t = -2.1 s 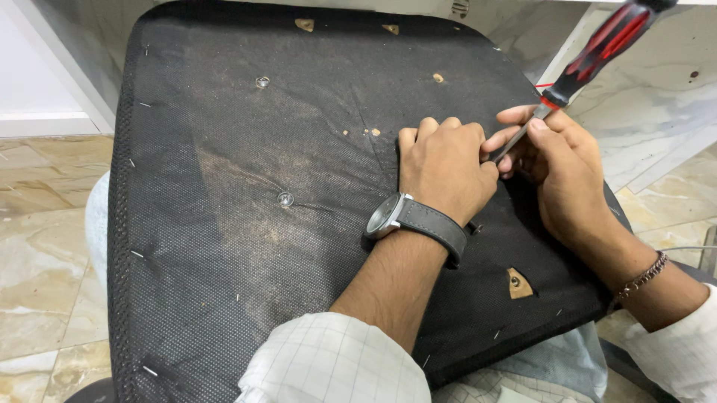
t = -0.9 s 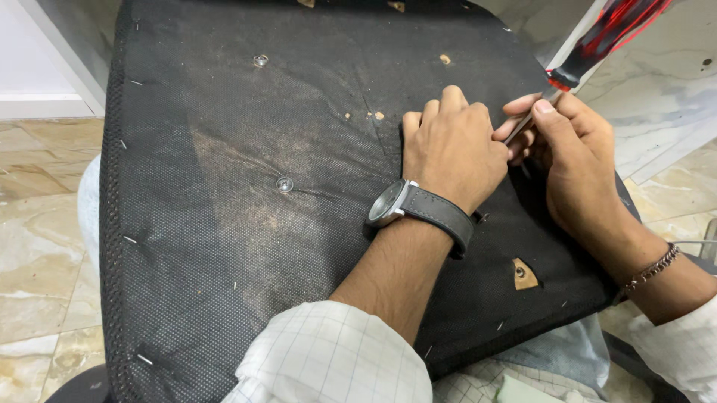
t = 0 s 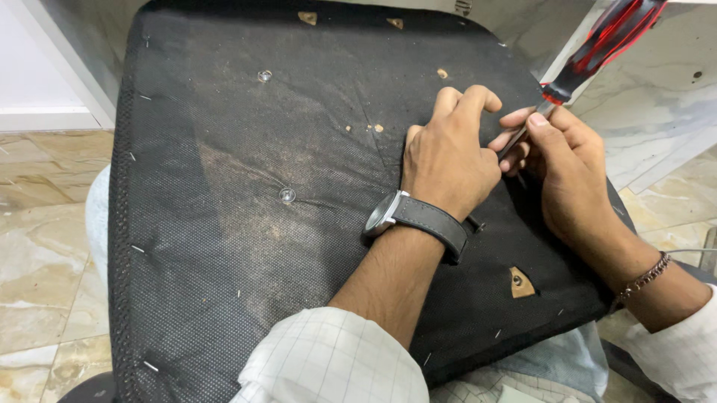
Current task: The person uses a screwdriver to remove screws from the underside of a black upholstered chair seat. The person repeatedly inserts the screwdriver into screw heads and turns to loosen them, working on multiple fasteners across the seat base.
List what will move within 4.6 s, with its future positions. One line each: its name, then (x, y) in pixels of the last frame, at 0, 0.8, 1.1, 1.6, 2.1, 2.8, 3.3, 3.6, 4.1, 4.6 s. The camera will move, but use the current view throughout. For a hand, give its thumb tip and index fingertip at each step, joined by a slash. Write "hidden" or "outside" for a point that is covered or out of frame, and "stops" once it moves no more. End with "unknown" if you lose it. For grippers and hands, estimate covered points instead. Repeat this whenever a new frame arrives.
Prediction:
red and black screwdriver: (567, 82) (567, 81) (562, 84) (567, 85) (553, 78) (554, 79) (552, 83) (551, 83) (564, 86) (564, 95)
left hand: (488, 150)/(490, 108) (509, 150)/(501, 120) (508, 141)/(499, 118) (499, 138)/(498, 117) (503, 144)/(495, 119) (496, 145)/(500, 117) (502, 139)/(498, 111) (501, 140)/(503, 125) (507, 139)/(495, 130) (497, 142)/(493, 132)
right hand: (538, 120)/(510, 123) (536, 129)/(512, 121) (537, 129)/(513, 124) (536, 125)/(513, 123) (514, 125)/(506, 131) (517, 128)/(497, 133) (507, 133)/(514, 135) (516, 129)/(504, 132) (524, 124)/(507, 127) (506, 135)/(506, 136)

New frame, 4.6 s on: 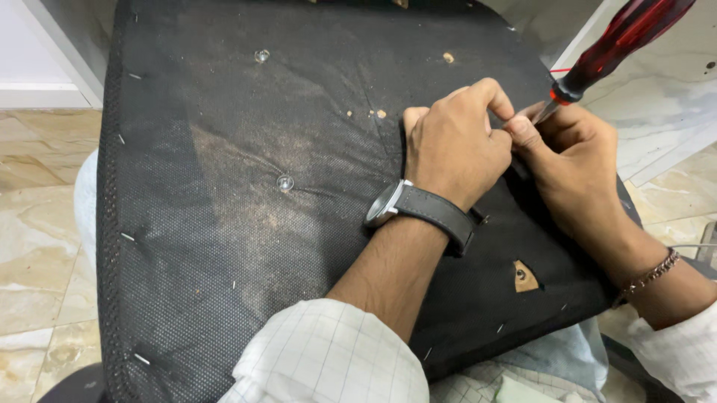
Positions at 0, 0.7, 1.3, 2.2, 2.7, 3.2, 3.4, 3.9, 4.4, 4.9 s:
red and black screwdriver: (577, 82) (576, 52) (586, 75) (586, 69) (563, 78) (563, 75) (560, 80) (607, 134) (622, 123) (564, 81)
black upholstered chair seat: (336, 180) (336, 180) (336, 180) (336, 180) (336, 180) (333, 180) (349, 202) (382, 232) (375, 229) (362, 196)
left hand: (506, 130)/(502, 119) (513, 117)/(504, 112) (512, 123)/(504, 114) (517, 122)/(502, 90) (504, 121)/(495, 85) (502, 139)/(492, 117) (509, 159)/(501, 136) (538, 180)/(530, 176) (537, 189)/(533, 173) (512, 173)/(500, 155)
right hand: (514, 123)/(515, 125) (524, 119)/(504, 112) (543, 109)/(508, 106) (549, 107)/(515, 104) (538, 106)/(507, 101) (516, 110)/(509, 118) (534, 134)/(521, 129) (553, 173)/(557, 164) (566, 166)/(566, 169) (535, 127)/(531, 136)

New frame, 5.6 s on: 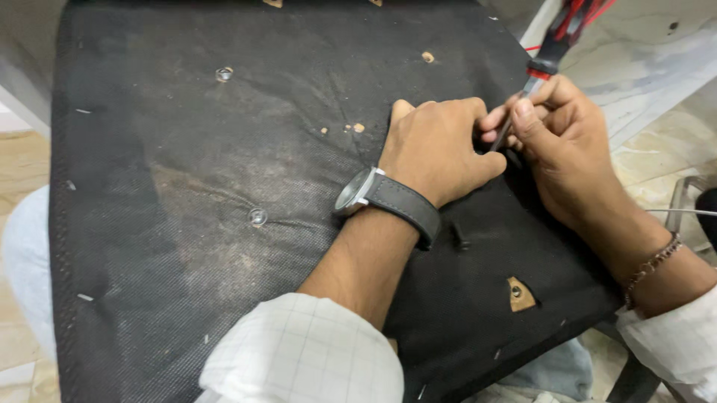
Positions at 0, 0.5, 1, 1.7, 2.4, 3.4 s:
red and black screwdriver: (547, 60) (553, 65) (536, 67) (549, 70) (551, 68) (583, 81)
right hand: (522, 103)/(521, 112) (519, 105)/(513, 115) (505, 112)/(503, 122) (505, 120)/(504, 110) (537, 103)/(505, 103) (512, 117)/(499, 137)

